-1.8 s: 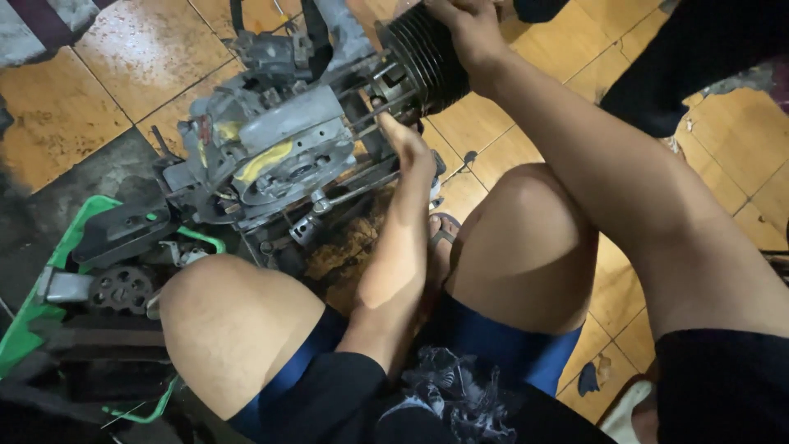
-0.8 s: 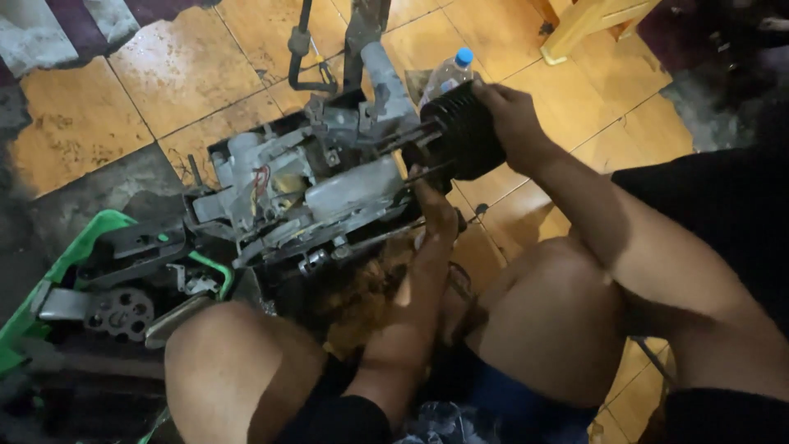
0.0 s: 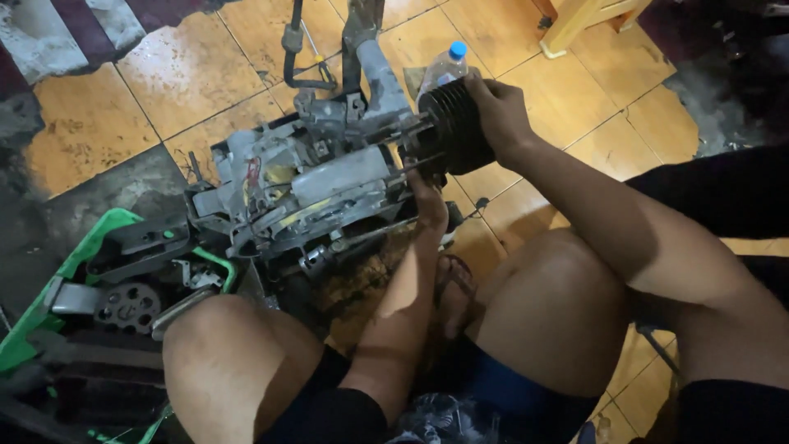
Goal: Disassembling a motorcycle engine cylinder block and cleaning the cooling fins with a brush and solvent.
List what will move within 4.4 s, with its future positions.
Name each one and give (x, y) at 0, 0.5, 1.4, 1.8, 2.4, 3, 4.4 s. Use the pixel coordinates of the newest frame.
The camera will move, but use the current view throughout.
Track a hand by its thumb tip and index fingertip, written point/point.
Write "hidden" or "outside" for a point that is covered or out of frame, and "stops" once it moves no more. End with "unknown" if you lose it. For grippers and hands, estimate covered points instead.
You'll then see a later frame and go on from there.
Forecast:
black finned cylinder barrel: (459, 127) (454, 129) (445, 132) (443, 130) (448, 122) (437, 130) (432, 129)
left hand: (406, 168)/(428, 158) (421, 182)/(429, 171) (449, 175)/(419, 155) (446, 200)/(425, 203) (390, 159)/(336, 78) (379, 178)/(333, 90) (377, 177)/(335, 90)
right hand: (469, 74)/(458, 98) (465, 79)/(455, 101) (461, 82)/(454, 96) (466, 71)/(453, 81) (492, 119)/(460, 65) (466, 113)/(447, 78) (500, 65)/(487, 86)

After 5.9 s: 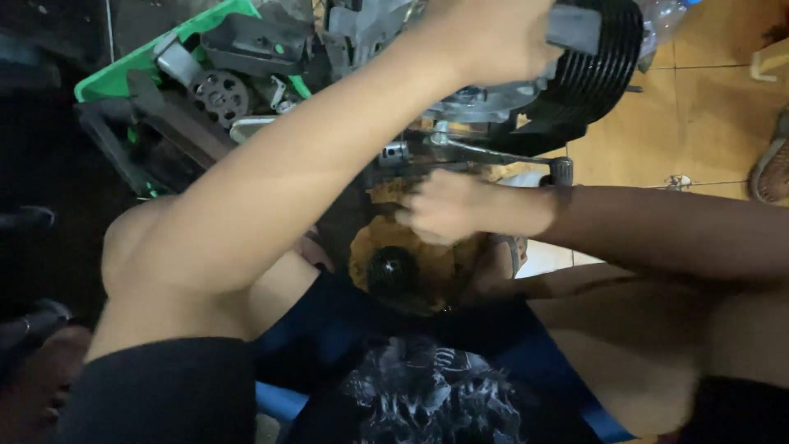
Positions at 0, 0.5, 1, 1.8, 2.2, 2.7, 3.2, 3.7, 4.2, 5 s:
silver metal piston: (393, 154) hidden hidden outside outside (759, 58) (731, 46) (749, 37) (733, 27) hidden
right hand: (415, 227)/(423, 216) (363, 182)/(368, 183) (384, 157)/(384, 158) (771, 145)/(762, 95) outside (762, 45)/(722, 60) (704, 36)/(662, 50) (705, 38)/(674, 42) (683, 40)/(666, 34) (635, 94)/(626, 59)

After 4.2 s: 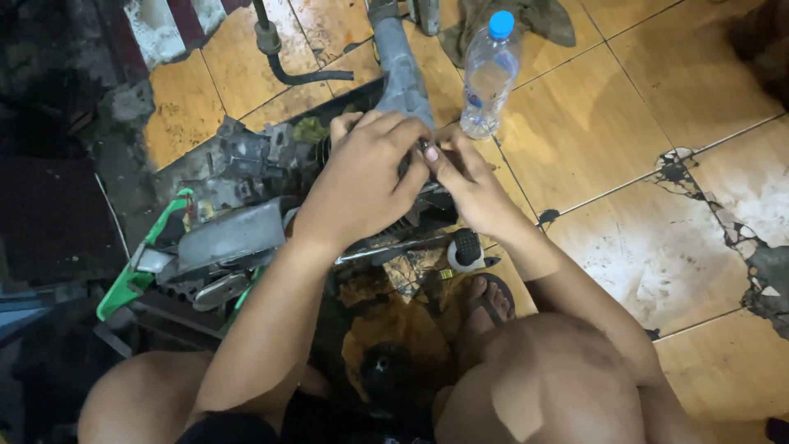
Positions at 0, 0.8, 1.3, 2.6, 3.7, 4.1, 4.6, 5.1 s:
white plastic solvent bottle: (462, 255) (462, 255) (462, 255) (462, 255) (468, 274) (394, 324) (421, 298) (417, 308)
round finned cylinder head: (387, 372) (387, 372) hidden (397, 350) (387, 327) (394, 319) (373, 330) (380, 329)
left hand: (415, 154)/(428, 143) (364, 267)/(378, 273) (326, 301)/(316, 287) (387, 378)/(383, 326) (383, 348)/(354, 305) (355, 317)/(349, 319) (356, 333)/(341, 324) (359, 327)/(351, 327)
right hand: (429, 148)/(426, 136) (412, 213)/(392, 182) (434, 253)/(417, 237) (433, 294)/(437, 287) (425, 281)/(434, 276) (355, 343)/(384, 319) (401, 285)/(410, 285) (397, 302)/(405, 300)

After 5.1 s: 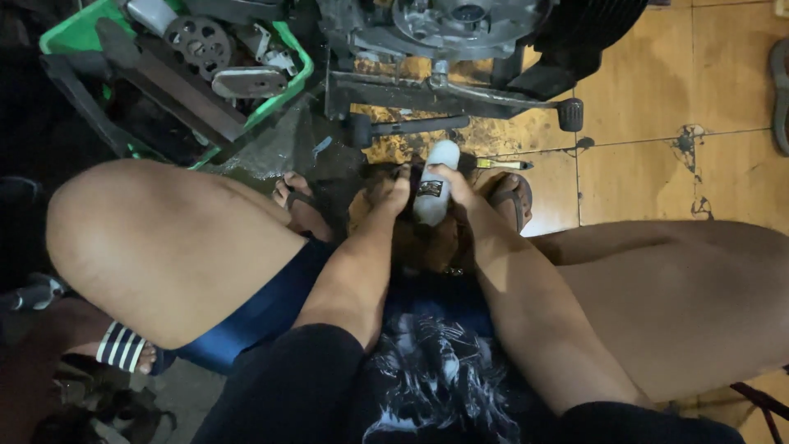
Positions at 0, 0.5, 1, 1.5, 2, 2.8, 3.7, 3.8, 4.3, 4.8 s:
white plastic solvent bottle: (435, 184) (447, 180) (442, 178) (444, 179) (452, 172) (449, 157) (430, 142) (428, 118) (440, 74) (447, 74)
round finned cylinder head: (404, 187) (410, 187) (406, 172) (409, 171) (408, 168) (411, 177) (373, 176) (375, 172) (385, 168) (389, 170)
left hand: (408, 166)/(382, 173) (404, 184)/(386, 175) (396, 184)/(417, 164) (403, 185)/(415, 174) (400, 176)/(416, 171) (410, 187)/(406, 150) (363, 175)/(360, 170) (361, 172)/(361, 168) (368, 171)/(370, 163) (366, 173)/(371, 165)
right hand: (428, 167)/(429, 172) (444, 160)/(442, 163) (434, 159)/(435, 166) (440, 158)/(439, 165) (450, 149)/(445, 154) (461, 136)/(452, 138) (399, 133)/(430, 124) (383, 133)/(423, 107) (386, 95)/(416, 72) (400, 87)/(424, 66)

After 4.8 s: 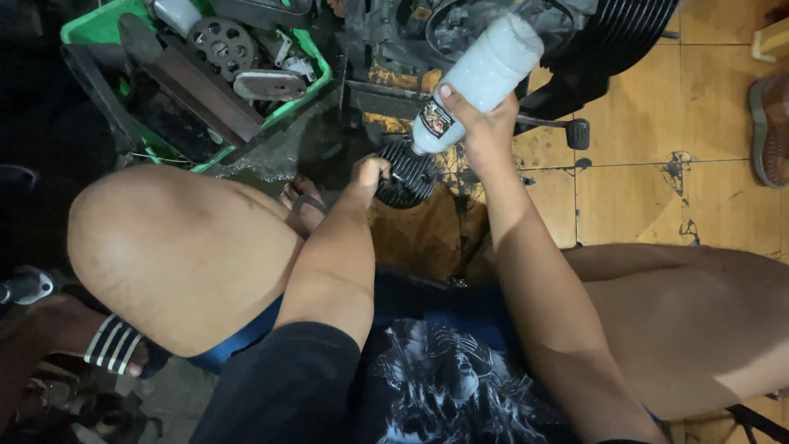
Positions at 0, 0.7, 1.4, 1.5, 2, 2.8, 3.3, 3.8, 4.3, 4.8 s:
white plastic solvent bottle: (476, 84) (472, 135) (497, 141) (502, 141) (501, 131) stops
round finned cylinder head: (406, 174) (394, 172) (395, 166) (396, 167) (396, 172) (403, 166) (381, 149) (467, 37) outside (393, 38)
yellow and black paintbrush: (504, 178) (504, 178) (504, 178) (504, 178) (504, 178) (475, 184) (520, 177) outside outside outside
left hand: (384, 175)/(389, 168) (383, 179)/(380, 171) (383, 176)/(379, 169) (384, 178)/(380, 169) (385, 179)/(381, 170) (383, 166)/(385, 156) (388, 137)/(390, 129) (437, 66)/(425, 18) outside (357, 44)/(313, 24)
right hand: (444, 90)/(466, 73) (460, 114)/(480, 122) (515, 131)/(495, 140) (519, 131)/(498, 144) (524, 163)/(509, 178) (471, 177)/(476, 184) (521, 165)/(486, 186) outside outside outside

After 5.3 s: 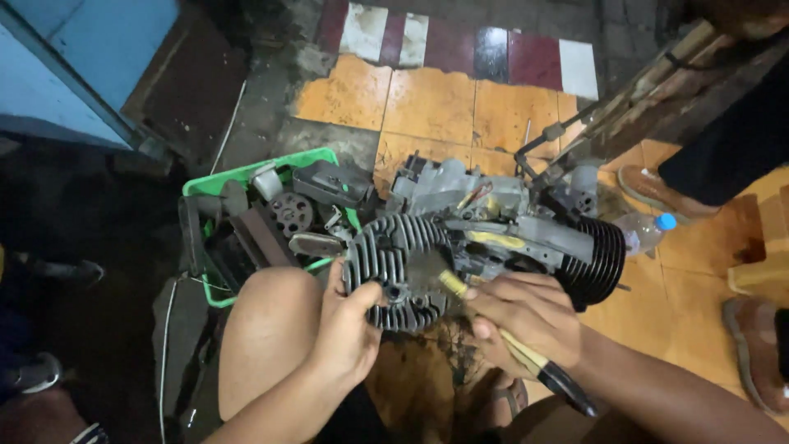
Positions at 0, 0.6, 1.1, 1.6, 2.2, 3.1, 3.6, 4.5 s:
round finned cylinder head: (398, 271) (414, 294) (413, 291) (420, 300) (426, 307) (415, 295) stops
yellow and black paintbrush: (503, 333) (528, 353) (523, 342) (541, 311) (557, 306) (560, 343) (558, 341) (540, 341)
left hand: (381, 294)/(366, 260) (398, 310)/(382, 282) (398, 310)/(379, 280) (403, 319)/(389, 293) (407, 326)/(392, 302) (394, 315)/(372, 261) (398, 316)/(382, 283) (402, 312)/(387, 274)
right hand: (478, 320)/(470, 307) (498, 347)/(521, 358) (489, 339)/(489, 335) (506, 312)/(498, 312) (523, 303)/(512, 285) (516, 328)/(513, 334) (511, 325)/(528, 340) (497, 324)/(522, 344)

